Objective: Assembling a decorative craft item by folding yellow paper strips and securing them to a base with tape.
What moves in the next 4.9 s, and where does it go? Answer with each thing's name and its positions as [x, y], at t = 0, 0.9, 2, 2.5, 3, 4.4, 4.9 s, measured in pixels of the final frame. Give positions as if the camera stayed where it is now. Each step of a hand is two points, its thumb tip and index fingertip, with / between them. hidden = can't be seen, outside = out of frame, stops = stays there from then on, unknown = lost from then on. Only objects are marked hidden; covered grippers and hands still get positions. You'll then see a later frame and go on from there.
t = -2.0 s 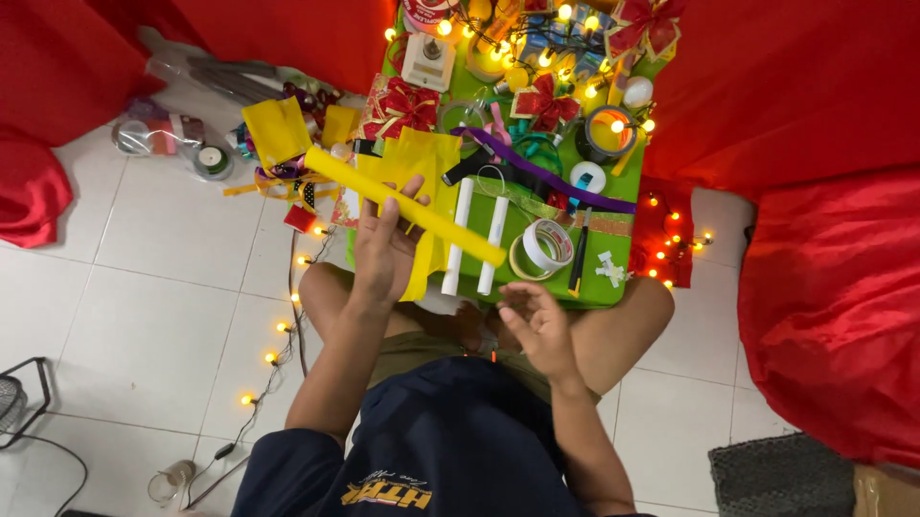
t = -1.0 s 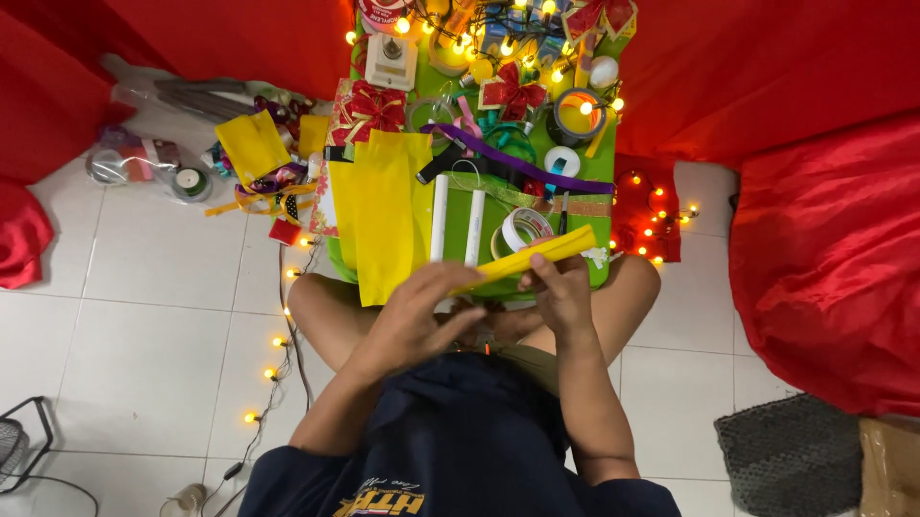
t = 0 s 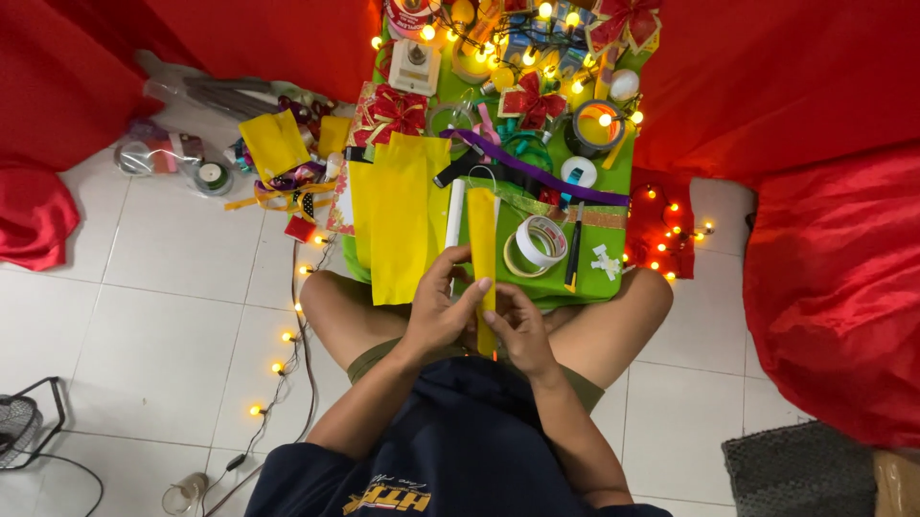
yellow paper-wrapped tube: [484, 270] [489, 284] [497, 293] [497, 293] [508, 293] stops
left hand: [487, 283]/[485, 249] [493, 283]/[475, 248] [484, 281]/[478, 281] [474, 276]/[474, 285] [480, 280]/[467, 284] [494, 294]/[484, 271] [492, 293]/[493, 290]
right hand: [487, 315]/[484, 289] [505, 307]/[492, 285] [514, 319]/[502, 293] [515, 313]/[517, 289] [514, 308]/[528, 283] [518, 306]/[525, 290] [518, 307]/[523, 290]

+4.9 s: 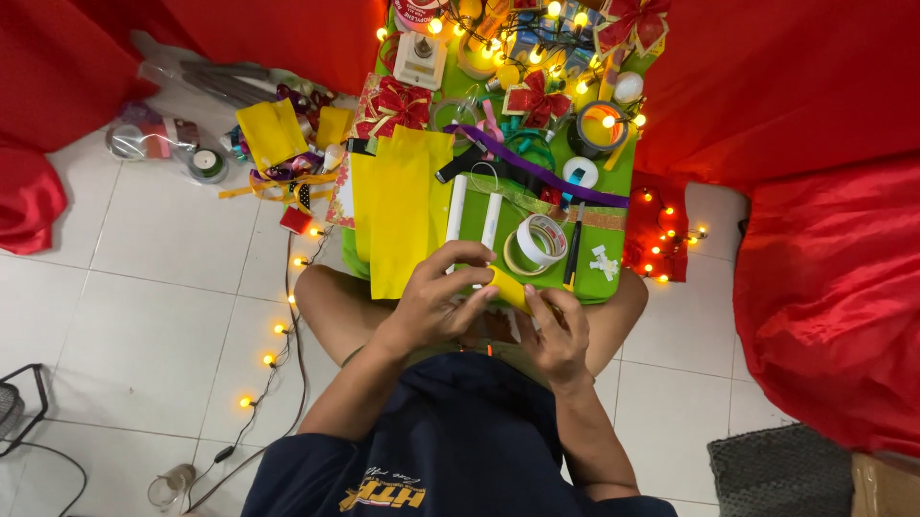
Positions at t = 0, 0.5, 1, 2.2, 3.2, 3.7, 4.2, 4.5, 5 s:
yellow paper-wrapped tube: [512, 290] [499, 323] [528, 322] [528, 337] [523, 333] [516, 318] [518, 310] [515, 295] [519, 286]
left hand: [497, 285]/[497, 282] [482, 330]/[466, 321] [508, 317]/[494, 311] [512, 332]/[487, 322] [503, 324]/[482, 314] [505, 324]/[486, 310] [505, 316]/[490, 297] [507, 302]/[493, 293] [507, 294]/[484, 260]
right hand: [520, 300]/[527, 284] [503, 334]/[503, 308] [530, 343]/[524, 311] [534, 350]/[512, 323] [527, 341]/[506, 312] [521, 338]/[507, 305] [522, 330]/[516, 295] [524, 308]/[525, 282] [525, 295]/[536, 274]

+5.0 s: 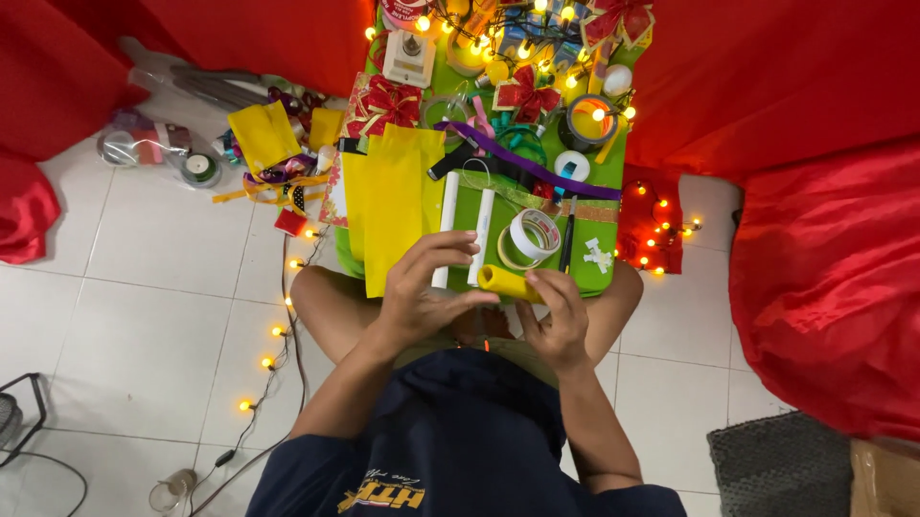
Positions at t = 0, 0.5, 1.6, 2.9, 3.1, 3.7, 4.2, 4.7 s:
yellow paper-wrapped tube: [512, 284] [483, 275] [441, 266] [557, 203] [561, 200] [491, 233] [427, 258] [442, 261]
left hand: [500, 292]/[476, 259] [493, 285]/[497, 265] [472, 274]/[485, 273] [559, 187]/[562, 171] [570, 197]/[570, 163] [486, 221]/[491, 195] [414, 242]/[420, 227] [419, 234]/[432, 221]
right hand: [519, 293]/[529, 271] [498, 293]/[522, 260] [545, 353]/[505, 347] [589, 247]/[568, 234] [593, 243]/[574, 232] [532, 277]/[516, 260] [469, 298]/[462, 280] [470, 300]/[467, 285]

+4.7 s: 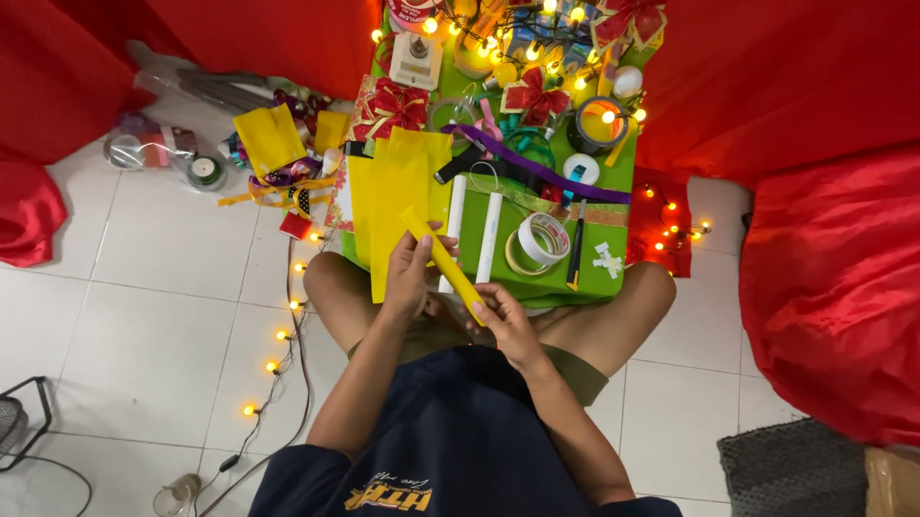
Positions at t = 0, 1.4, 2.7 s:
yellow paper-wrapped tube: [446, 266] [399, 203] [431, 202]
left hand: [423, 238]/[436, 225] [403, 188]/[408, 181] [438, 195]/[445, 184]
right hand: [474, 304]/[471, 290] [479, 169]/[473, 165] [460, 247]/[458, 218]

